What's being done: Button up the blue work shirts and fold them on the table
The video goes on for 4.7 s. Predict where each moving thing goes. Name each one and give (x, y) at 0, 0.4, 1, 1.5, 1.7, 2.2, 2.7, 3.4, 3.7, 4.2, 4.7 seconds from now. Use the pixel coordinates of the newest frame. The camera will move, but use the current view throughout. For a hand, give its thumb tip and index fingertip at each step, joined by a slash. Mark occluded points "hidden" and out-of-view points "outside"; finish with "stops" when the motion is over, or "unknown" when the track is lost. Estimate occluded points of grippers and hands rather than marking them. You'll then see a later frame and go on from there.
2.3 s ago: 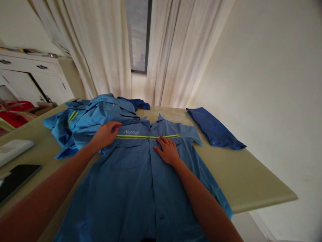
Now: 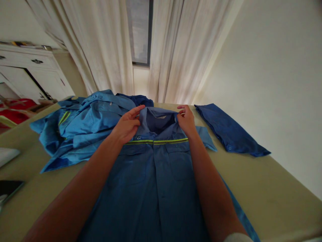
left hand: (142, 124)/(146, 107) (149, 127)/(154, 112) (143, 118)/(145, 116) (141, 117)/(145, 115) (141, 116)/(145, 114) (141, 113)/(142, 111) (134, 114)/(141, 115) (141, 117)/(143, 109) (150, 134)/(154, 128) (151, 130)/(155, 126) (154, 133)/(155, 125)
right hand: (180, 116)/(178, 109) (179, 115)/(174, 109) (176, 115)/(170, 110) (172, 112)/(170, 112) (173, 111)/(171, 112) (175, 115)/(169, 117) (173, 120)/(164, 117) (164, 117)/(163, 110) (162, 122)/(163, 117) (153, 131)/(155, 129) (160, 145)/(161, 140)

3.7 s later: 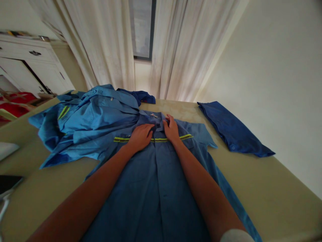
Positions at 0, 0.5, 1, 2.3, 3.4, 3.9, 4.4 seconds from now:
blue work shirt with yellow stripe: (157, 171) (158, 171) (160, 169) (164, 170) (161, 174) stops
left hand: (152, 131)/(155, 126) (152, 128)/(157, 124) (155, 130)/(157, 123) (160, 148)/(162, 149) (157, 150)/(162, 148) stops
right hand: (164, 120)/(165, 115) (154, 129)/(156, 127) (162, 143)/(162, 138) (165, 147)/(165, 147) (164, 150)/(160, 151) stops

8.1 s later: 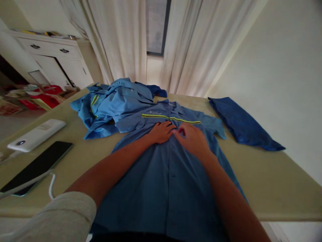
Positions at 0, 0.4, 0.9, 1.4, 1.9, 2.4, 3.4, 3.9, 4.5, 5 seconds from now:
blue work shirt with yellow stripe: (169, 145) (169, 145) (172, 148) (175, 148) stops
left hand: (173, 132)/(176, 128) (164, 130)/(169, 131) (171, 146)/(172, 147) (172, 152)/(174, 149) (173, 146)/(175, 145) (175, 147)/(178, 147) (175, 148)/(178, 147) (175, 147)/(178, 145) (174, 146)/(178, 144) (173, 146)/(175, 146)

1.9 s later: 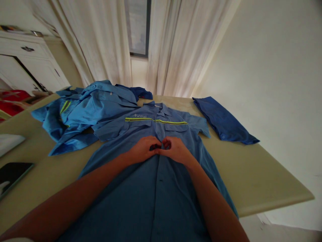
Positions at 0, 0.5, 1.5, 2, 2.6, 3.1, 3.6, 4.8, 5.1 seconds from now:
right hand: (157, 151)/(161, 147) (166, 147)/(166, 147) (166, 149)/(168, 153) (164, 148)/(166, 150) (164, 148)/(165, 151) (167, 150)/(163, 151) (162, 149)/(161, 149) stops

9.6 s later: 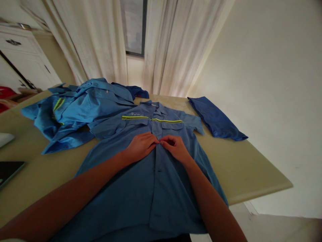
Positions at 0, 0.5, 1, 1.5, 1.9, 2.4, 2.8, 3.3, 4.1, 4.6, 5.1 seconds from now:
blue work shirt with yellow stripe: (157, 147) (157, 148) (157, 148) (156, 148) (156, 148) (155, 149) (155, 150) (156, 149) (154, 158) stops
left hand: (155, 144)/(157, 144) (156, 144)/(158, 146) (155, 143)/(159, 143) (157, 148)/(157, 146) (157, 148)/(155, 148) (158, 148)/(156, 148) (156, 149)/(155, 148) (159, 146)/(158, 147) (154, 155)/(154, 153) (156, 177)/(157, 178) (154, 179)/(157, 178)
right hand: (160, 142)/(159, 143) (160, 142)/(160, 143) (161, 141)/(161, 143) (160, 143)/(159, 144) (159, 144)/(158, 145) (159, 145)/(159, 146) (157, 146)/(157, 146) (161, 139)/(162, 140) (166, 167)/(163, 168) (161, 172)/(161, 174) (161, 172)/(161, 173)

